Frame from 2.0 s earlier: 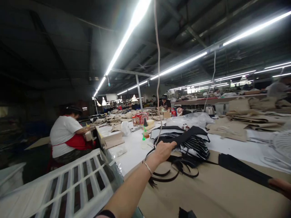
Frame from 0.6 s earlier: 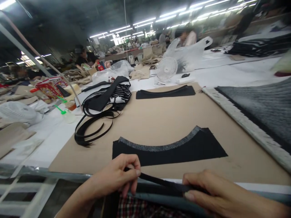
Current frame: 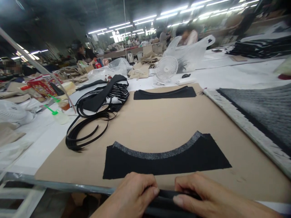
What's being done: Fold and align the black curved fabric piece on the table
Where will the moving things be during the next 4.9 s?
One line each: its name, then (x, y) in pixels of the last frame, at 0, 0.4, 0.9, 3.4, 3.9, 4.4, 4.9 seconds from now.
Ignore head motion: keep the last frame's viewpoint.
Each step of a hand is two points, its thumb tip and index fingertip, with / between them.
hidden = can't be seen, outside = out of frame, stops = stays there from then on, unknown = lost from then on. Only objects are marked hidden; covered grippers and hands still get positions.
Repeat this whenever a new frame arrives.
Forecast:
narrow black strip: (166, 194) (167, 171) (167, 176) (170, 192) (171, 195) (173, 192) (174, 188)
left hand: (157, 187)/(155, 203) (158, 166)/(156, 172) (155, 172)/(157, 161) (136, 169)/(135, 157) (134, 165)/(131, 153) (127, 160)/(127, 152) (161, 163)/(164, 153)
right hand: (176, 197)/(183, 206) (177, 171)/(180, 180) (182, 177)/(177, 179) (201, 182)/(206, 191) (202, 191)/(205, 197) unknown

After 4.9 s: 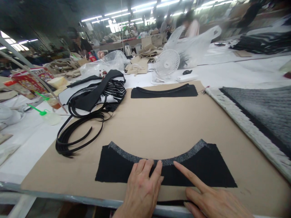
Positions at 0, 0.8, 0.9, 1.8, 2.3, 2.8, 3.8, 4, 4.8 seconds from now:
narrow black strip: (173, 202) (169, 199) (169, 199) (167, 199) (166, 199) (164, 198) (162, 196) (161, 196) (162, 205)
left hand: (159, 174)/(163, 161) (158, 172)/(163, 159) (157, 172)/(163, 159) (143, 172)/(147, 164) (143, 172)/(148, 164) (140, 174)/(152, 161) (141, 174)/(155, 158) (143, 176)/(154, 163) (145, 182)/(152, 177)
right hand: (194, 200)/(196, 205) (188, 194)/(184, 196) (188, 193)/(184, 196) unknown

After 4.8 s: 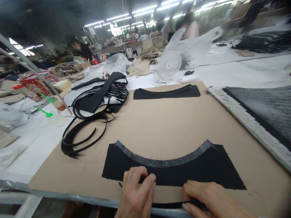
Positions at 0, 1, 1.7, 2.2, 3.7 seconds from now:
narrow black strip: (168, 206) (166, 168) (163, 166) (163, 167) (165, 164)
left hand: (150, 182)/(157, 178) (153, 163)/(155, 169) (152, 162)/(153, 168) (152, 162)/(152, 167) (161, 181)/(169, 170)
right hand: (188, 201)/(191, 210) (178, 165)/(180, 175) (175, 164)/(177, 173) (175, 164)/(177, 173) (175, 164)/(176, 168)

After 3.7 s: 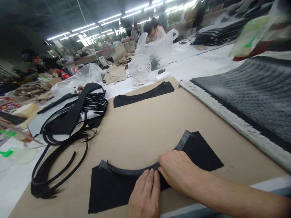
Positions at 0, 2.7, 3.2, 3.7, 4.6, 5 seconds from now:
narrow black strip: (152, 169) (162, 167) (163, 166) (160, 165) (150, 171) (150, 170)
right hand: (161, 165)/(164, 168) (190, 136)/(191, 140) (189, 137)/(190, 137) (178, 157)/(171, 154) (168, 175)/(148, 177) (167, 174)/(149, 176)

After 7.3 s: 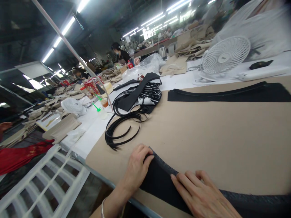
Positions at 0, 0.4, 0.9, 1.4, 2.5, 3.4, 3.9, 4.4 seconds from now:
black curved fabric piece with grey edge: (223, 203) (223, 203) (223, 203) (210, 202) (201, 198) (201, 198) (199, 195) (192, 193)
narrow black strip: (221, 197) (223, 198) (222, 200) (209, 194) (200, 191) (206, 193) hidden hidden
left hand: (151, 155)/(153, 157) (146, 166)/(155, 158) (145, 153)/(150, 147) (150, 156)/(153, 155) (144, 166)/(153, 158) (144, 168)/(153, 157) (140, 166)/(150, 159) (140, 167)/(149, 159)
right hand: (192, 192)/(173, 180) (193, 191)/(172, 179) (183, 188)/(174, 185) (157, 162)/(156, 158) (161, 165)/(154, 161) (162, 165)/(150, 157) (163, 161)/(150, 156) (158, 162)/(149, 157)

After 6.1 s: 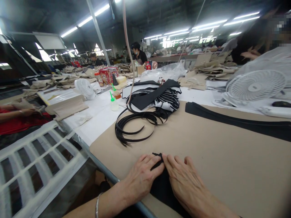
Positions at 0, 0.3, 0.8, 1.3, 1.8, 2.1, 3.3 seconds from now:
black curved fabric piece with grey edge: (169, 194) (168, 193) (175, 200) outside outside outside outside
left hand: (157, 174)/(169, 163) (158, 174)/(168, 163) (158, 174)/(169, 163) (155, 170)/(167, 166) (159, 164)/(164, 163) (161, 164)/(172, 164) (175, 174)/(185, 182)
right hand: (176, 176)/(163, 160) (175, 174)/(162, 157) (174, 174)/(161, 153) (179, 181)/(171, 154) (183, 178)/(179, 177) (183, 180)/(180, 178) (192, 188)/(188, 186)

